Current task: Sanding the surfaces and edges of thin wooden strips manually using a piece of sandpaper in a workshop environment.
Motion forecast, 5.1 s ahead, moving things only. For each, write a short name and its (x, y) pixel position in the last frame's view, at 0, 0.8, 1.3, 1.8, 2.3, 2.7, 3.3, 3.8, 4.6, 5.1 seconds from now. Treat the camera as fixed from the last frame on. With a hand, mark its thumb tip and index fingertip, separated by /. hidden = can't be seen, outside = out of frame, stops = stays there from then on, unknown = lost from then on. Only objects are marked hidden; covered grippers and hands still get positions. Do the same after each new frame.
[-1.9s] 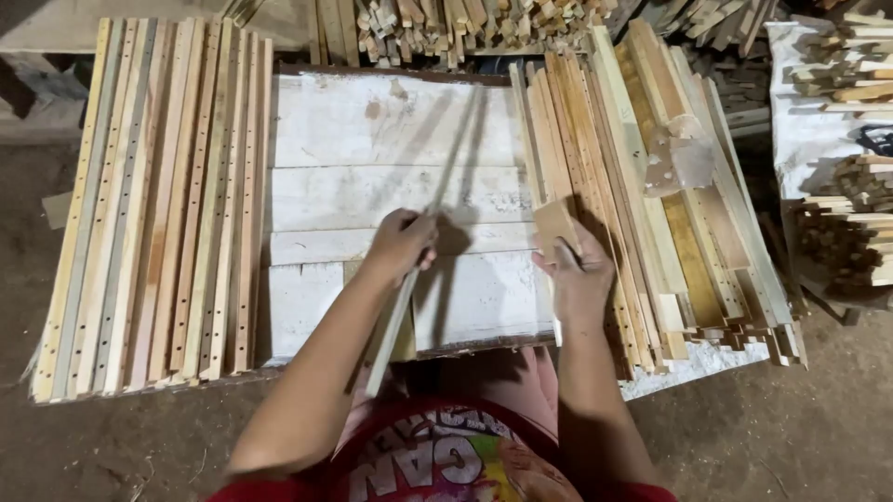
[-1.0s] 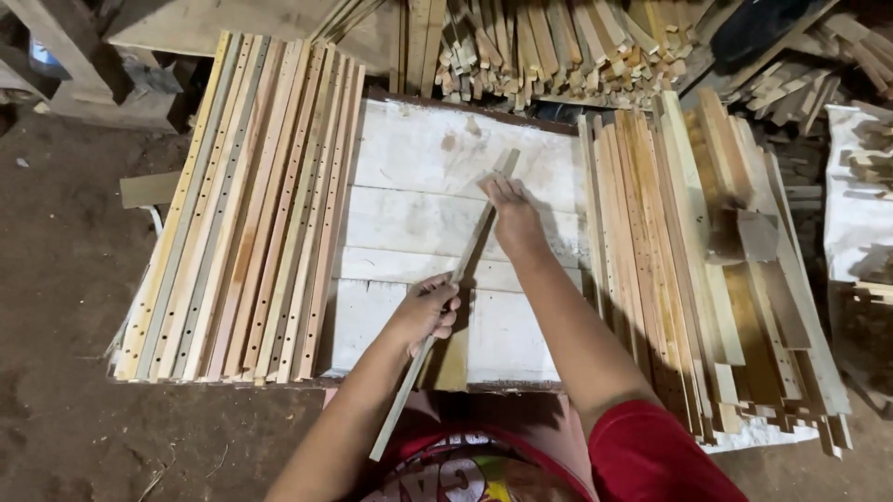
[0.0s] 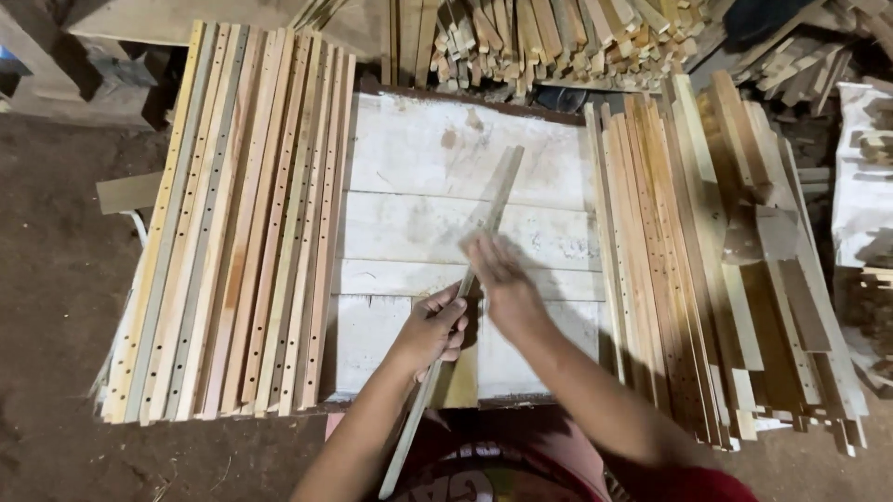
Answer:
grey-green wooden strip with holes: (458, 303) (458, 305) (459, 303) (459, 310) (458, 311) (457, 309) (467, 310) (466, 315) (467, 308) (463, 323)
small folded piece of sandpaper: (476, 245) (470, 254) (481, 218) (498, 181) (499, 185) (499, 186) (508, 192) (511, 167) (514, 153) (509, 205)
left hand: (464, 303)/(462, 285) (464, 305)/(466, 289) (463, 306)/(463, 291) (462, 309)/(460, 295) (461, 308)/(464, 296) (456, 300)/(468, 301) (472, 314)/(459, 307) (465, 316)/(459, 307) (475, 309)/(465, 306) (475, 316)/(466, 301)
right hand: (495, 277)/(465, 246) (500, 286)/(464, 260) (494, 245)/(473, 215) (508, 206)/(494, 179) (511, 206)/(490, 182) (512, 217)/(490, 186) (523, 226)/(503, 191) (519, 189)/(499, 164) (515, 174)/(508, 146) (524, 233)/(502, 200)

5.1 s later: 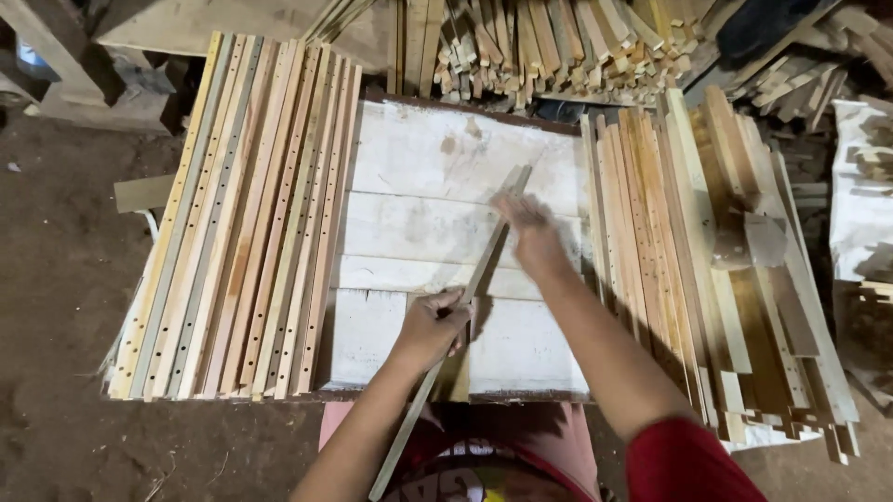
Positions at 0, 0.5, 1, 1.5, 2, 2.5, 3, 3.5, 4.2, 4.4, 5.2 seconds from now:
grey-green wooden strip with holes: (458, 314) (458, 310) (456, 311) (457, 317) (441, 322) (444, 316) (440, 320) (440, 328) (443, 321) (447, 324) (447, 262)
small folded piece of sandpaper: (505, 204) (468, 265) (510, 194) (517, 181) (497, 212) (469, 253) (492, 224) (517, 190) (521, 181) (469, 262) (485, 252)
left hand: (469, 307)/(461, 294) (463, 304)/(466, 300) (467, 306)/(460, 301) (468, 304)/(466, 294) (458, 300)/(467, 314) (453, 298)/(460, 321) (461, 305)/(449, 298) (465, 313)/(453, 298) (468, 305)/(452, 295) (465, 315)/(453, 297) (453, 231)/(461, 243)
right hand: (520, 232)/(498, 199) (490, 298)/(466, 274) (507, 217)/(502, 208) (527, 202)/(508, 180) (512, 235)/(489, 208) (483, 283)/(465, 260) (502, 242)/(482, 222) (523, 206)/(506, 186) (531, 204)/(518, 183) (482, 291)/(460, 271) (473, 282)/(472, 264)

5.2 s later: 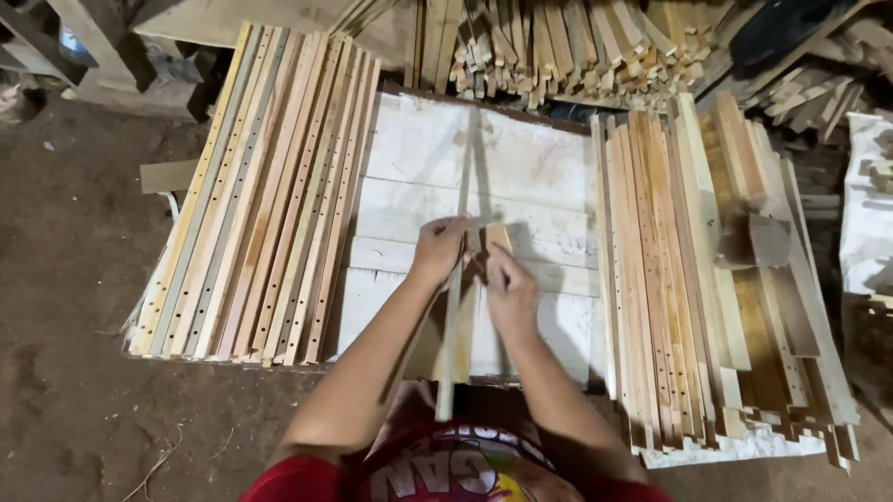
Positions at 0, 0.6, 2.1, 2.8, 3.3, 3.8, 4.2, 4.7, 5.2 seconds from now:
grey-green wooden strip with holes: (459, 248) (478, 202) (449, 283) (449, 286) (450, 288) (448, 286) stops
small folded piece of sandpaper: (497, 238) (564, 233) (510, 172) (511, 159) (501, 181) (473, 236) (486, 208) (509, 181) (513, 164)
left hand: (467, 218)/(474, 231) (448, 177)/(447, 187) (454, 287)/(450, 296) (447, 292)/(454, 298) (451, 289)/(455, 298) (449, 291)/(445, 304) (448, 287)/(441, 305) stops
right hand: (485, 267)/(484, 249) (573, 253)/(575, 248) (520, 197)/(502, 167) (518, 178)/(502, 153) (518, 204)/(494, 176) (488, 260)/(463, 234) (501, 251)/(479, 214) (521, 212)/(503, 183) (533, 198)/(504, 164)

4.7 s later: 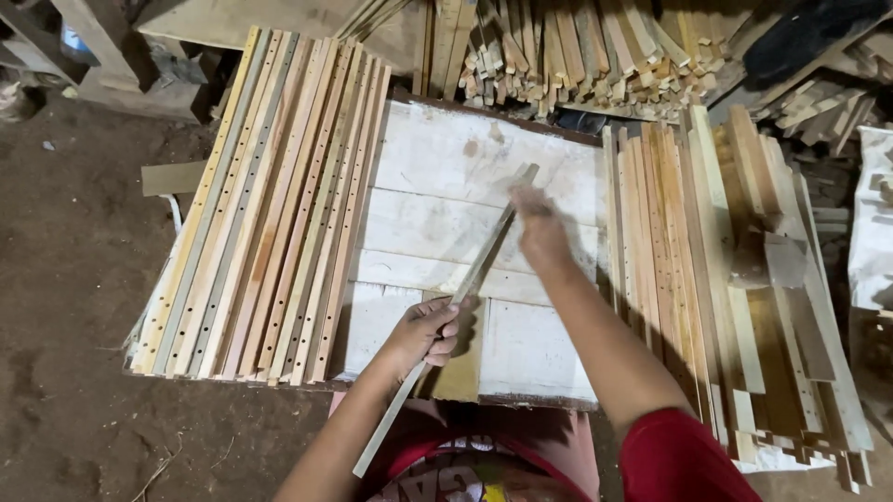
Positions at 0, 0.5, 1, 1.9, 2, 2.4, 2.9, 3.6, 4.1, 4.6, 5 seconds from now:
small folded piece of sandpaper: (520, 194) (525, 176) (493, 236) (529, 203) (486, 253) (542, 174) (507, 226) (491, 219) (460, 269) (476, 228) (508, 181)
left hand: (458, 303)/(451, 316) (453, 304)/(453, 317) (450, 311)/(456, 311) (463, 322)/(469, 321) (460, 324)/(464, 318) (458, 325)/(464, 322) (471, 316)/(476, 328) (462, 320)/(468, 340) (456, 313)/(463, 329) (452, 306)/(458, 314) (448, 309)/(451, 315)
right hand: (531, 225)/(514, 195) (544, 212)/(516, 176) (507, 260)/(491, 236) (545, 235)/(522, 203) (514, 288)/(484, 257) (559, 203)/(536, 172) (520, 252)/(498, 225) (511, 244)/(484, 218) (485, 299)/(454, 278) (497, 263)/(474, 230) (517, 202)/(504, 178)

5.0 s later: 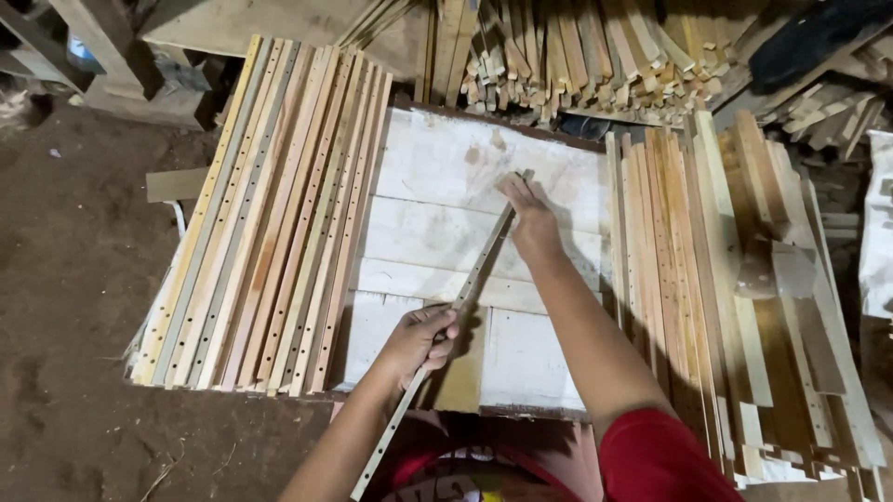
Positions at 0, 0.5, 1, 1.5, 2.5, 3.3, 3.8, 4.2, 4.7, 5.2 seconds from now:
grey-green wooden strip with holes: (453, 312) (459, 319) (457, 315) (458, 317) (459, 313) (462, 319) (462, 319) (465, 312) (394, 288) (275, 187)
small folded piece of sandpaper: (511, 185) (512, 207) (468, 269) (500, 222) (492, 237) (521, 188) (470, 289) (525, 266) (417, 181) (313, 102)
left hand: (450, 315)/(454, 321) (464, 324)/(462, 315) (463, 320)/(473, 336) (463, 322)/(472, 337) (459, 327)/(457, 311) (459, 326)/(456, 308) (468, 327)/(461, 308) (460, 322)/(467, 313) (378, 317)/(381, 300) (247, 353)/(239, 342)
right hand: (520, 206)/(506, 182) (528, 234)/(508, 204) (495, 301)/(468, 281) (512, 256)/(493, 225) (514, 268)/(481, 237) (530, 207)/(514, 185) (486, 317)/(467, 299) (533, 278)/(522, 266) (411, 188)/(425, 185) (291, 107)/(310, 101)

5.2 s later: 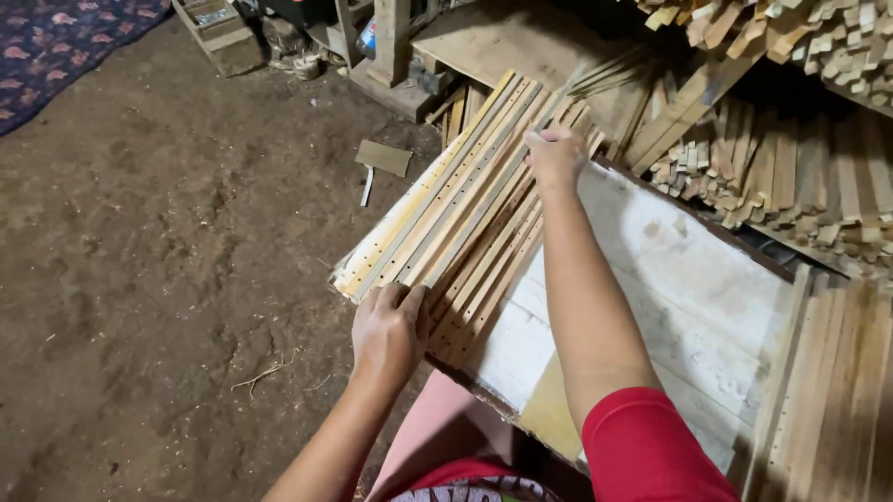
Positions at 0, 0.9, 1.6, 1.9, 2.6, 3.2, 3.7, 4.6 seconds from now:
grey-green wooden strip with holes: (497, 190) (483, 188) (485, 208) stops
small folded piece of sandpaper: (547, 137) (524, 145) (622, 300) (621, 338) (826, 466) (813, 490) (801, 494) (642, 347)
pale cream wooden strip: (779, 383) (779, 383) (779, 383) (779, 383) (779, 383) (779, 416) (717, 396) (610, 361)
left hand: (418, 306)/(417, 294) (412, 302)/(410, 291) (396, 339)/(350, 308) (388, 332)/(345, 293) (726, 464)/(736, 443) (781, 474)/(762, 464) (721, 409)/(705, 404) (622, 361)/(625, 365)
right hand: (529, 135)/(544, 135) (501, 154)/(518, 151) (609, 309)/(610, 299) (608, 349)/(611, 335) (776, 463)/(799, 460) (768, 495)/(785, 488) outside (646, 369)/(642, 337)

